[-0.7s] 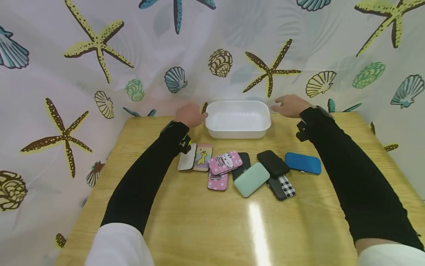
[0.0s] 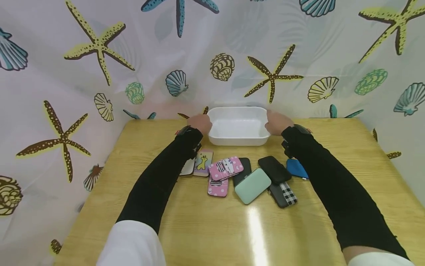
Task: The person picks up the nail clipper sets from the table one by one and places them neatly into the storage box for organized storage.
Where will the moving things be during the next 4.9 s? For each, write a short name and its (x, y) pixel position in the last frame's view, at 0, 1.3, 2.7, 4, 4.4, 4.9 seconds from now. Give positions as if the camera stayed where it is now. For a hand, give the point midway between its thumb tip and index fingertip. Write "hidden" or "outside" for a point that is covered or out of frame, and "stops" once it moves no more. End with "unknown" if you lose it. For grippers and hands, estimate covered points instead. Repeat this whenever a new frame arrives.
white plastic storage box: (238, 126) (240, 137) stops
blue nail clipper case: (297, 169) (297, 169) (297, 169) (305, 172) (291, 142) (257, 131)
left hand: (209, 126) (210, 137) (212, 134) stops
right hand: (266, 119) (269, 127) (295, 166) (294, 167) (280, 136) (248, 126)

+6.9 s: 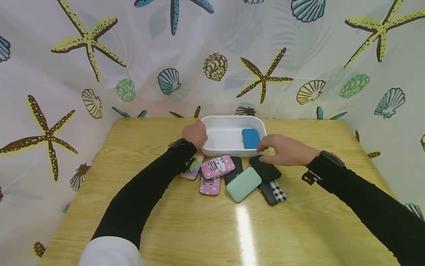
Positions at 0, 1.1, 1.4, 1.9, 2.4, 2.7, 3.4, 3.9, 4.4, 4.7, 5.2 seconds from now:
black nail clipper case: (265, 168) (264, 170) (265, 172) (267, 173) (263, 153) (248, 138) (232, 137) (230, 140) (231, 141) stops
right hand: (257, 156) (260, 173) (261, 174) (261, 174) (255, 155) (242, 139) (227, 137) (227, 141) (229, 143) stops

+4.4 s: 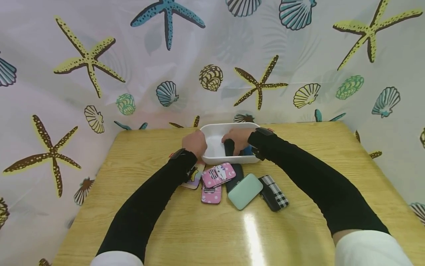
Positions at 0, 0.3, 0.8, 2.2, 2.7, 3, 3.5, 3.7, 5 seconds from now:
black and white plaid nail clipper case: (273, 193) (273, 193) (273, 193) (273, 193) (273, 193) (269, 193) (270, 191) (271, 186) (229, 140)
right hand: (228, 149) (229, 150) (231, 150) (240, 153) (254, 174) (263, 187) (266, 186) (267, 183) (226, 139)

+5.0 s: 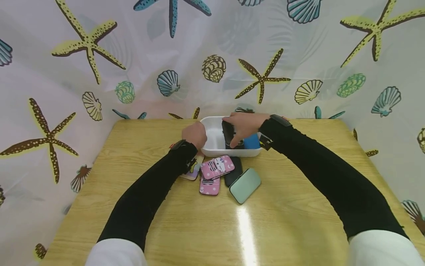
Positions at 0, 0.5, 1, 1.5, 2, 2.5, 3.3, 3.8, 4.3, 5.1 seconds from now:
black and white plaid nail clipper case: (230, 134) (219, 135) (214, 140) (214, 141) stops
left hand: (204, 134) (204, 133) (204, 132) (204, 133) (204, 133) (204, 133) (203, 133) (203, 133) (205, 126) (256, 188)
right hand: (226, 133) (214, 134) (210, 142) (211, 142) (213, 144) (214, 138) (251, 119) (257, 126) stops

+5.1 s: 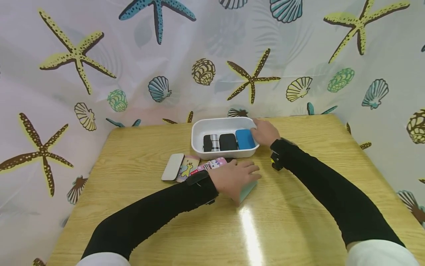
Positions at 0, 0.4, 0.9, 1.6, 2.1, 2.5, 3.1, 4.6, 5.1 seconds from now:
mint green nail clipper case: (245, 189) (245, 189) (247, 183) (237, 137) (241, 135) (246, 137) stops
left hand: (251, 188) (249, 191) (253, 183) (242, 135) (244, 135) (247, 141) (253, 143) (251, 136) (237, 159)

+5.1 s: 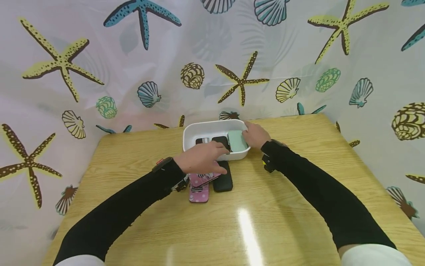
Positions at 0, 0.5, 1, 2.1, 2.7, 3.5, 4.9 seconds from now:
pink cartoon cat nail clipper case: (205, 176) (208, 173) (209, 176) (209, 182) (215, 158) (220, 137) (223, 143)
left hand: (228, 162) (216, 178) (213, 179) (215, 180) (220, 157) (222, 139) (226, 143)

